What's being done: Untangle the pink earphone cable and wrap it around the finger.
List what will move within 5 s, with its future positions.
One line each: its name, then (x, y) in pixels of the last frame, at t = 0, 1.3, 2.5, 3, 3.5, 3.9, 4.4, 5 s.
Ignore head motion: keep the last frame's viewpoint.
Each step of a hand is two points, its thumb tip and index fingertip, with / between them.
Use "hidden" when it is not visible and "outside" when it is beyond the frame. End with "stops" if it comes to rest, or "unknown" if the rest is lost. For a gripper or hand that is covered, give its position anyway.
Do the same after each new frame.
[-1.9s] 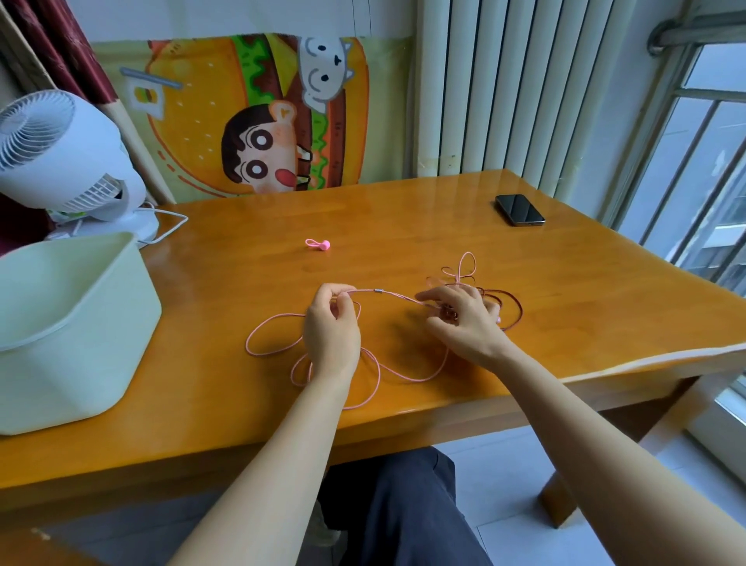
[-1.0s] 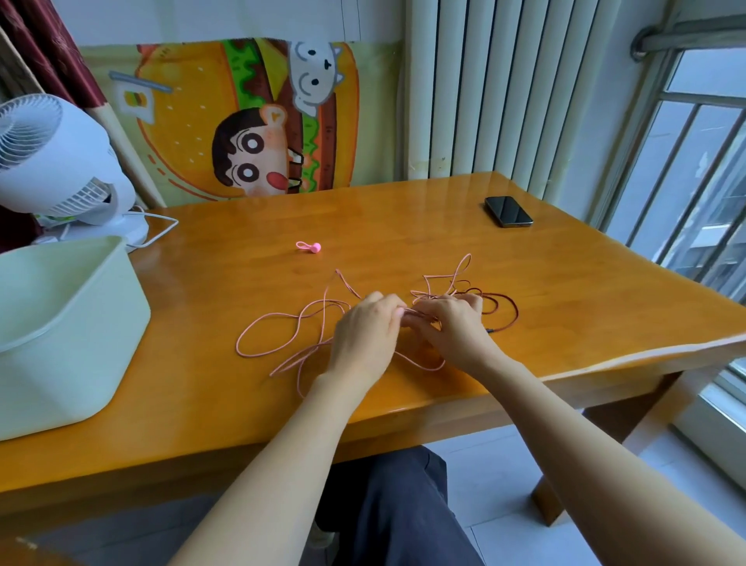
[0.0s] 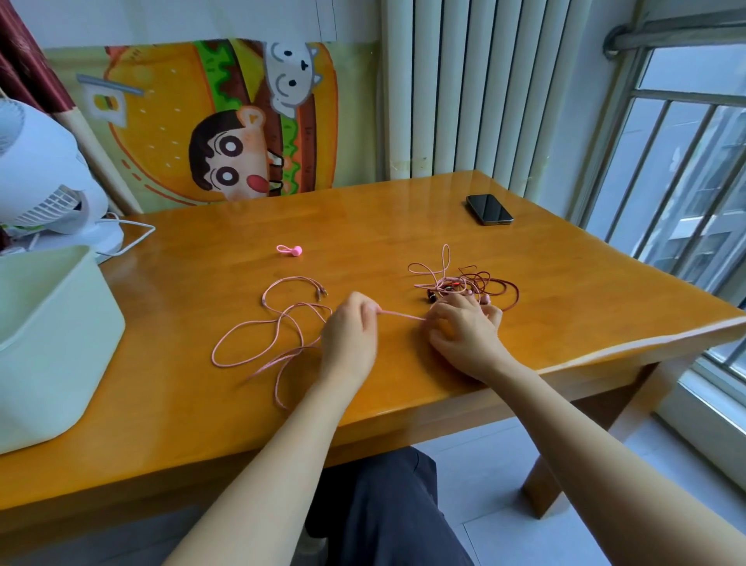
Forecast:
pink wired earphones: (379, 312) (327, 326) (321, 316) (319, 316) (335, 300) (308, 320) (299, 318) (296, 319)
dark red wired earphones: (473, 286) (454, 287) (447, 306) (447, 312) stops
left hand: (365, 297)/(373, 305) (275, 307)/(278, 287) (294, 298)/(309, 297) (285, 302)/(299, 297) (317, 315)/(317, 258) (348, 327)/(371, 305) (342, 314)/(350, 316) (337, 314)/(353, 306)
right hand: (430, 324)/(423, 322) (401, 305)/(400, 310) (362, 325)/(366, 289) (355, 311)/(358, 323) (358, 309)/(356, 320) (368, 307)/(370, 324) (374, 308)/(369, 307) (357, 318)/(362, 317)

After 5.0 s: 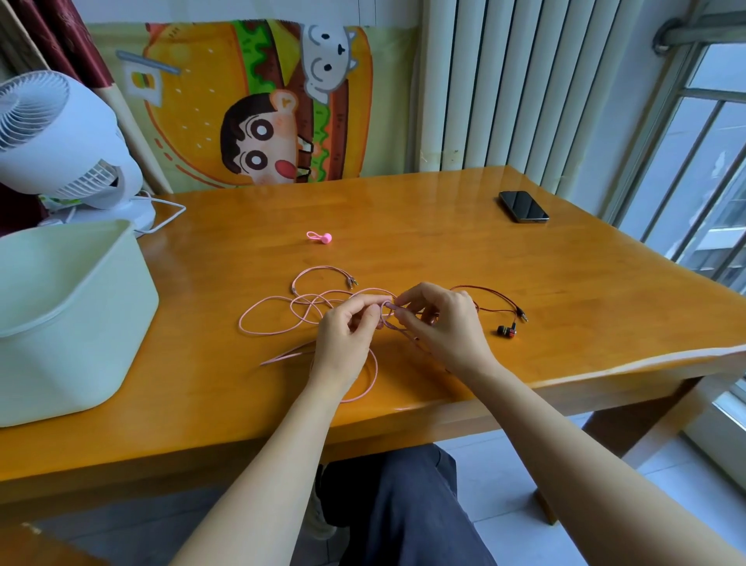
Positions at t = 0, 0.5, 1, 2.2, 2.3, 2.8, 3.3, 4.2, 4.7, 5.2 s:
pink wired earphones: (332, 306) (331, 306) (359, 304) (355, 296) (353, 302) (351, 307) (353, 304) (351, 328) stops
dark red wired earphones: (485, 309) (485, 309) (447, 309) (459, 279) (455, 294) (450, 307) (463, 305) (481, 306) (488, 298) (487, 300)
left hand: (373, 303)/(390, 296) (386, 309)/(394, 301) (354, 297)/(358, 297) (341, 292)/(346, 290) (329, 294)/(335, 290) (321, 295)/(329, 292) (312, 294)/(322, 295) (311, 299)/(314, 284) (306, 305)/(309, 291) (315, 298)/(321, 287)
right hand: (394, 308)/(399, 308) (389, 313)/(397, 304) (437, 320)/(436, 288) (457, 288)/(460, 256) (458, 285)/(459, 263) (417, 340)/(433, 280) (475, 284)/(475, 275) (433, 312)/(410, 286) (514, 262)/(503, 258) (463, 316)/(486, 275)

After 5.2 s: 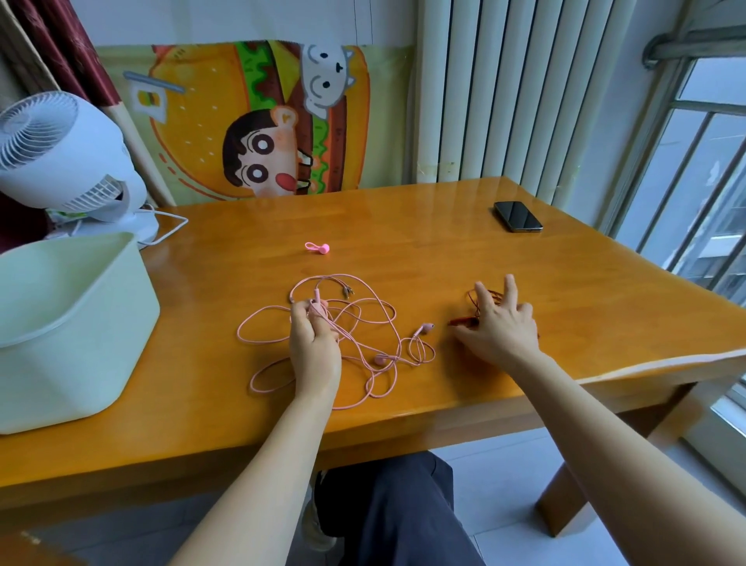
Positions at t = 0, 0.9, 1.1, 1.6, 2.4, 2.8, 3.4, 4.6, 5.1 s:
pink wired earphones: (350, 336) (371, 328) (373, 327) (374, 327) (385, 307) (364, 315) (369, 338) (395, 337) (388, 344)
dark red wired earphones: (480, 308) (526, 286) stops
left hand: (311, 307)/(317, 296) (371, 308)/(372, 303) (372, 309)/(371, 306) (373, 305)/(376, 302) (379, 281)/(379, 289) (308, 249)/(322, 253) (356, 243)/(366, 251) (369, 305)/(387, 308) (377, 316)/(396, 326)
right hand: (456, 324)/(478, 284) (375, 303)/(376, 293) (386, 303)/(389, 310) (386, 304)/(388, 313) (450, 269)/(439, 275) (515, 274)/(497, 260) (380, 307)/(370, 305) (420, 316)/(414, 320) (423, 312)/(419, 314)

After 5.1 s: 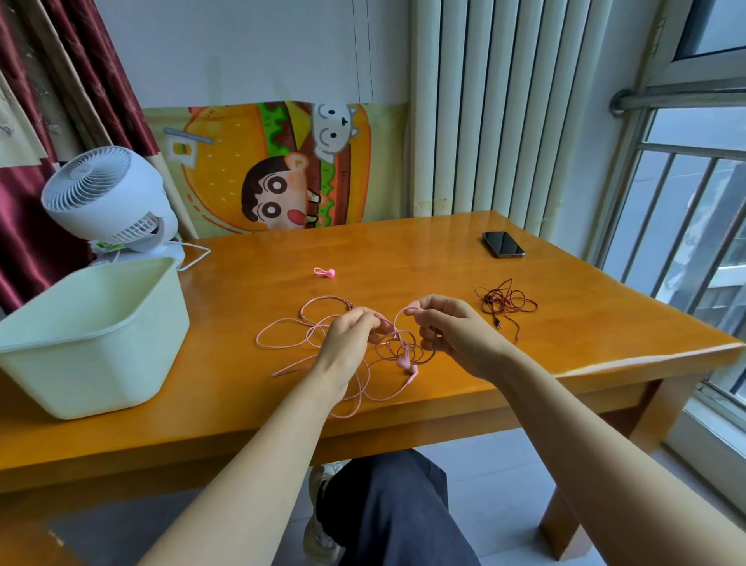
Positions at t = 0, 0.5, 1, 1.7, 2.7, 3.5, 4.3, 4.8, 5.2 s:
pink wired earphones: (382, 341) (378, 343) (380, 338) (383, 341) (386, 340) (383, 350) (391, 340) (369, 335) (366, 335)
left hand: (373, 318)/(389, 326) (386, 311)/(391, 337) (376, 307)/(386, 322) (379, 322)/(397, 327) (395, 330)/(397, 326) (395, 333)/(401, 338) (409, 320)/(416, 326) (330, 279)/(341, 276) (350, 314)/(350, 321)
right hand: (411, 315)/(408, 316) (398, 346)/(395, 315) (390, 343)/(398, 345) (397, 336)/(402, 333) (398, 339)/(400, 319) (399, 336)/(401, 331) (442, 316)/(442, 325) (406, 364)/(406, 383) (423, 315)/(409, 339)

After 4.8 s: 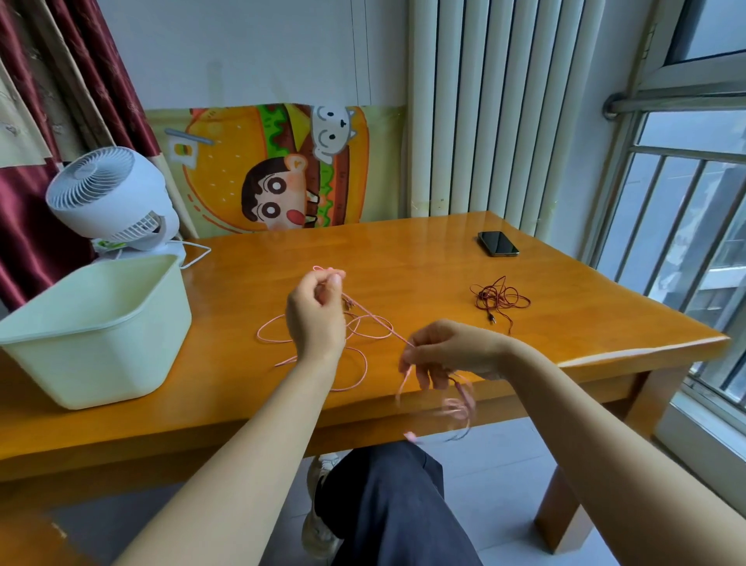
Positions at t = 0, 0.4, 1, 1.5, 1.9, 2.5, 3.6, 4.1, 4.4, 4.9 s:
pink wired earphones: (367, 327) (364, 328) (340, 335) (335, 330) (336, 329) (328, 329) (340, 336) stops
left hand: (330, 273)/(340, 271) (348, 307)/(348, 315) (385, 299)/(411, 315) (371, 282)/(399, 289) (388, 286)/(419, 310) (356, 284)/(380, 291) (418, 300)/(434, 298) (391, 290)/(412, 294) (402, 297)/(417, 303) (397, 292)/(405, 299)
right hand: (402, 354)/(402, 372) (418, 308)/(406, 331) (399, 344)/(398, 371) (397, 351)/(385, 366) (413, 311)/(402, 332) (419, 400)/(393, 382) (410, 313)/(405, 327) (423, 303)/(412, 319) (424, 307)/(423, 317) (427, 312)/(419, 319)

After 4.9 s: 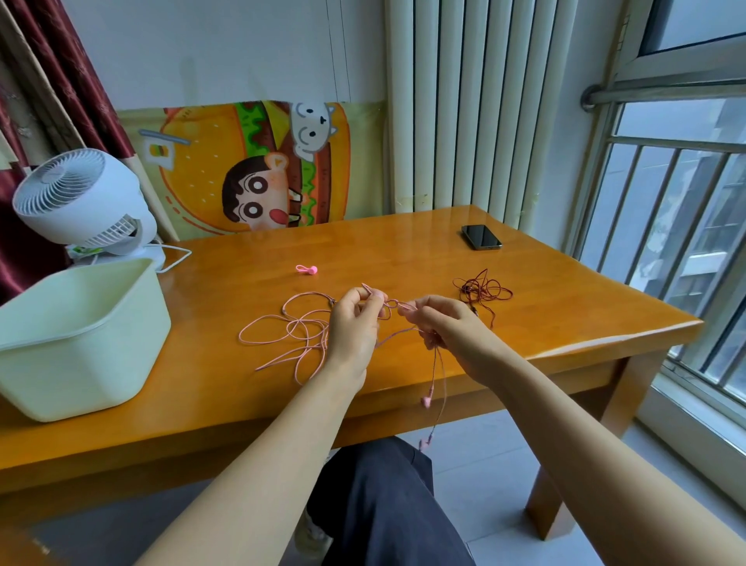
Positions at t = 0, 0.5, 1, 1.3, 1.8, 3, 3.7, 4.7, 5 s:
left hand: (376, 289)/(385, 295) (391, 300)/(401, 310) (397, 305)/(405, 326) (392, 307)/(406, 322) (373, 310)/(386, 321) (383, 315)/(392, 317) (392, 317)/(407, 321) (392, 308)/(405, 321) (391, 300)/(401, 296)
right hand: (406, 307)/(398, 315) (412, 307)/(405, 301) (415, 292)/(420, 301) (398, 315)/(405, 328) (398, 363)/(393, 382) (397, 316)/(409, 334) (415, 318)/(408, 336) (406, 316)/(402, 340) (426, 344)/(426, 370)

